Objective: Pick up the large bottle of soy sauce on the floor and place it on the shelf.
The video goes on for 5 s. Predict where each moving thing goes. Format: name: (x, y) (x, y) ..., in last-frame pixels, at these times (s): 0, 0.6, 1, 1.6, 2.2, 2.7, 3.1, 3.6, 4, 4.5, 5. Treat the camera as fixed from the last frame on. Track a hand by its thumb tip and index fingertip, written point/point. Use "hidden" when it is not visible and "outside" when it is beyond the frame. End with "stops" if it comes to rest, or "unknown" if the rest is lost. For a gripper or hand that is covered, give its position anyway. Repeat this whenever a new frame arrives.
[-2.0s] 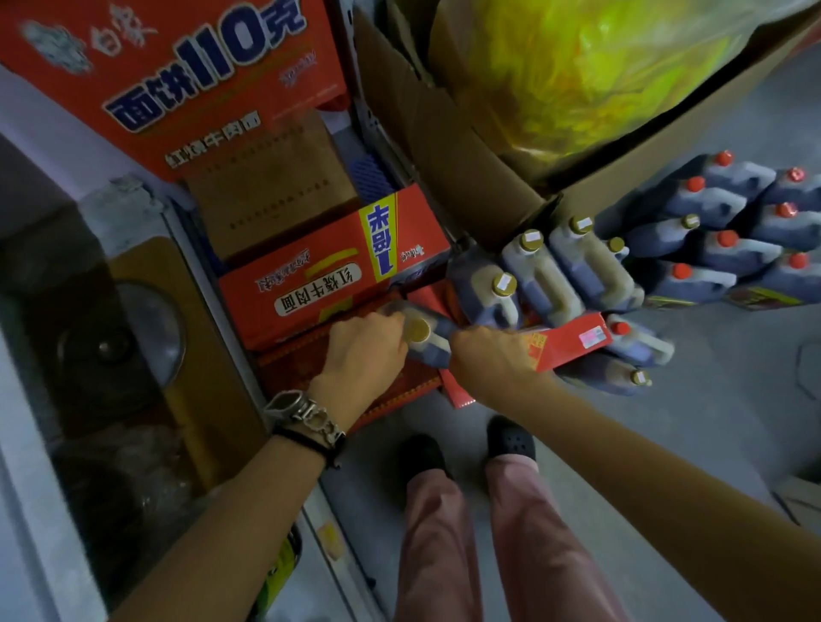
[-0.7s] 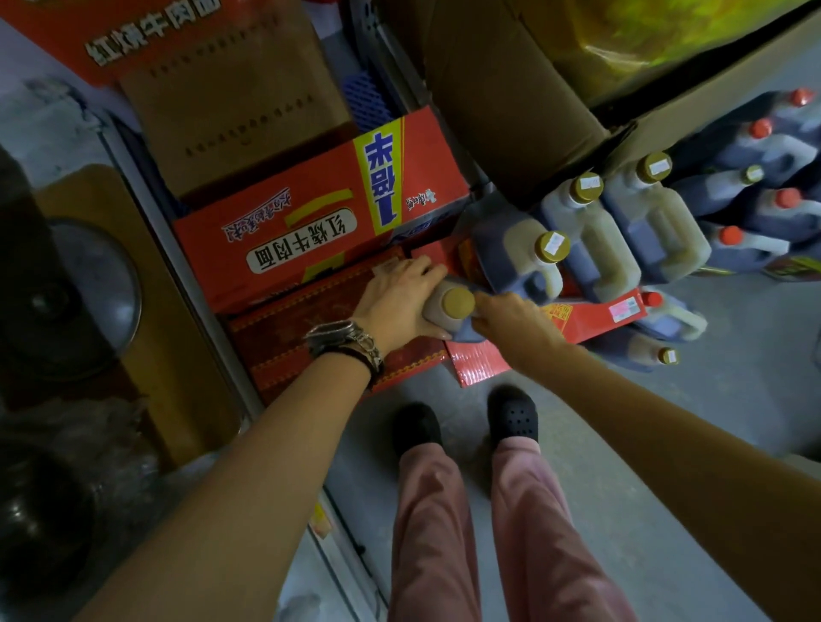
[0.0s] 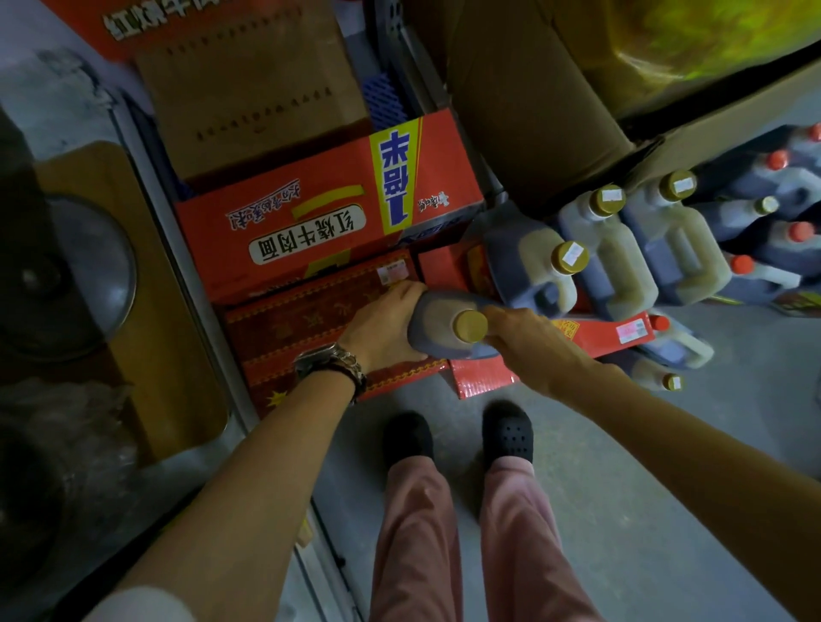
tapered soy sauce jug with gold cap: (452, 327) (450, 331) (455, 311) hidden hidden hidden hidden hidden hidden hidden hidden
left hand: (435, 351)/(425, 297) (445, 373)/(417, 289) (448, 392)/(387, 231) unknown
right hand: (492, 335)/(479, 330) (485, 319)/(464, 309) (493, 291)/(495, 272) unknown

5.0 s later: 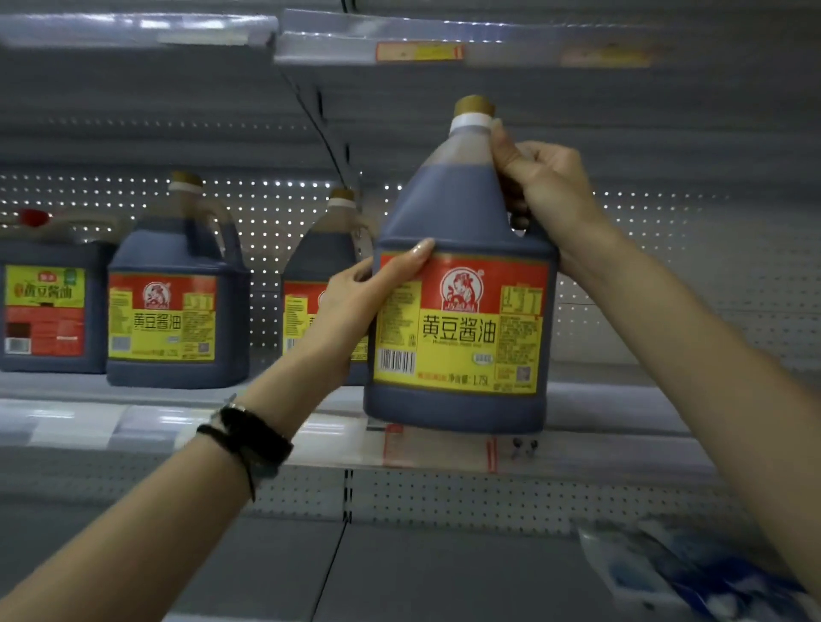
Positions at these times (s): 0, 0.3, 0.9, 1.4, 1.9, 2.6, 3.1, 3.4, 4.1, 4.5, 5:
tapered soy sauce jug with gold cap: (462, 285) (464, 301) (457, 301) stops
left hand: (432, 258)/(429, 269) (438, 276)/(436, 286) (420, 307)/(419, 289) (460, 360)/(459, 365) (694, 585)/(661, 582) unknown
right hand: (487, 123)/(521, 175) (473, 180)/(486, 215) (501, 225)/(492, 247) (571, 337)/(568, 339) (805, 604)/(806, 600) unknown

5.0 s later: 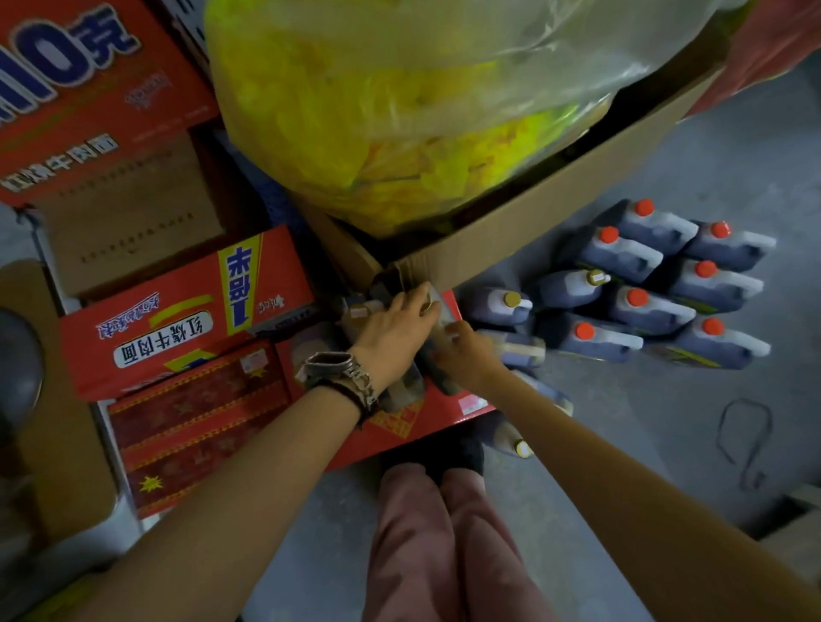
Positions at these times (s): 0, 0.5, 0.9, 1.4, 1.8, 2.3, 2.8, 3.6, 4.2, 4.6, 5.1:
rectangular soy sauce jug with gold cap: (436, 346) (469, 355) (507, 348) (603, 285) outside hidden hidden hidden hidden hidden hidden
left hand: (402, 327)/(437, 290) (448, 321)/(469, 307) (478, 345)/(504, 300) (576, 307)/(580, 159) (790, 295)/(770, 38) unknown
right hand: (422, 355)/(429, 348) (480, 362)/(487, 364) (515, 341)/(524, 352) (637, 271)/(672, 293) outside unknown

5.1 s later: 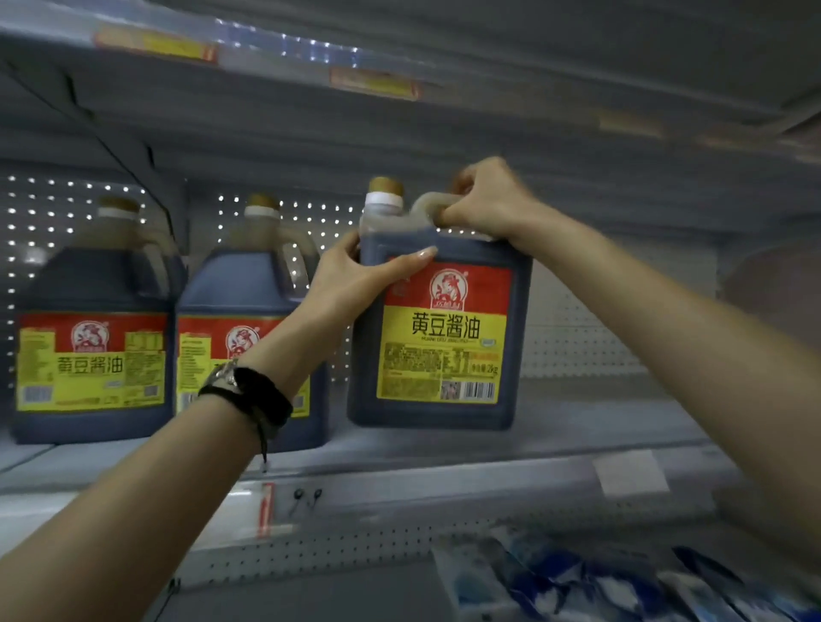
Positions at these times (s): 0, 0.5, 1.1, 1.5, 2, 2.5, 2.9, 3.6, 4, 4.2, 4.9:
rectangular soy sauce jug with gold cap: (440, 318) (407, 345) (401, 341) (403, 334) (403, 334) (403, 334) hidden hidden hidden hidden hidden
left hand: (426, 255)/(401, 237) (400, 295)/(385, 283) (386, 341)/(346, 301) (388, 360)/(381, 363) (411, 416)/(400, 429) outside unknown
right hand: (428, 218)/(443, 209) (402, 264)/(408, 256) (407, 269)/(412, 254) (461, 348)/(464, 357) (496, 434)/(487, 444) outside unknown

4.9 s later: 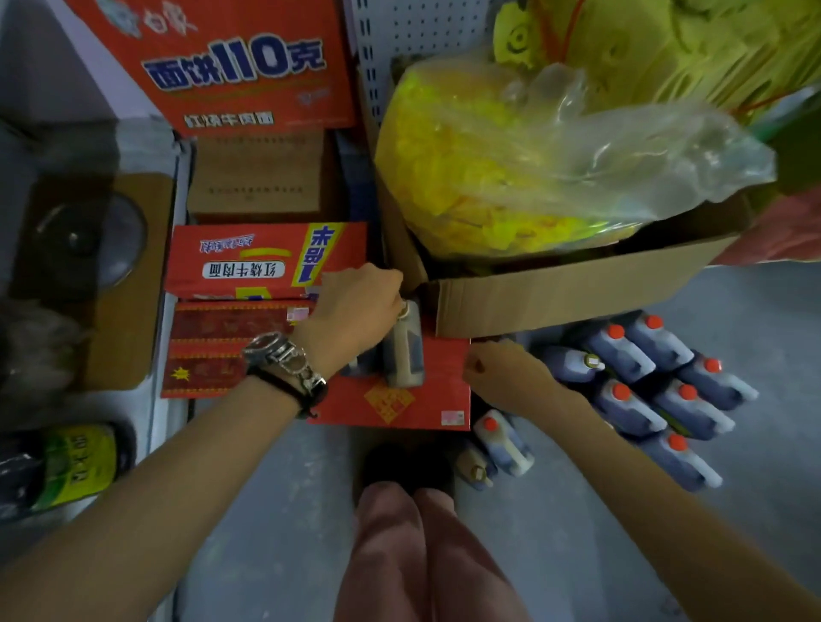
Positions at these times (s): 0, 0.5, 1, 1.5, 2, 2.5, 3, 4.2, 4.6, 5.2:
rectangular soy sauce jug with gold cap: (404, 344) (400, 333) (424, 337) (445, 365) (467, 347) (504, 326) (556, 242) hidden hidden hidden
left hand: (403, 280)/(391, 288) (387, 337)/(393, 328) (381, 338)/(397, 310) (413, 369)/(433, 332) (449, 358)/(446, 296) (494, 347)/(485, 279) (585, 261)/(522, 134) unknown
right hand: (465, 364)/(465, 373) (393, 369)/(411, 347) (425, 347)/(434, 348) (451, 378)/(457, 371) (482, 352)/(491, 356) (531, 311)/(538, 321) (648, 146)/(667, 168) unknown

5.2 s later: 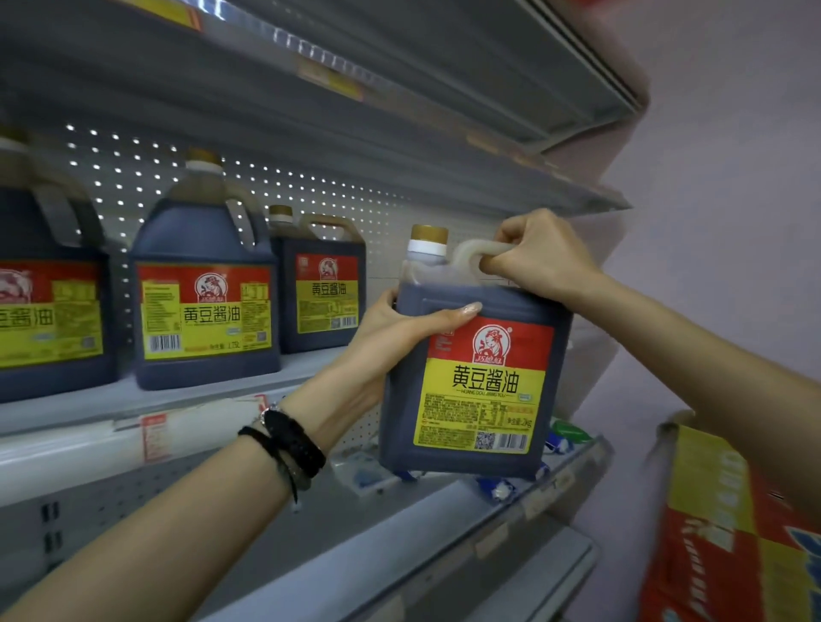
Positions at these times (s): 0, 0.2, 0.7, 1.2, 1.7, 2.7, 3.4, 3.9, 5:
rectangular soy sauce jug with gold cap: (476, 369) (465, 336) (454, 292) (414, 286) (401, 291) (405, 284) (405, 284) hidden hidden
left hand: (476, 311)/(439, 291) (470, 281)/(440, 270) (467, 242)/(449, 245) (438, 253)/(405, 245) (409, 258)/(387, 254) (432, 286)/(423, 293) (475, 365)/(473, 370) (599, 512)/(588, 515) outside
right hand: (481, 260)/(503, 267) (472, 240)/(489, 245) (459, 221)/(473, 221) (421, 224)/(426, 227) (402, 231)/(405, 230) (465, 297)/(463, 300) (488, 389)/(497, 399) (630, 536)/(652, 559) unknown

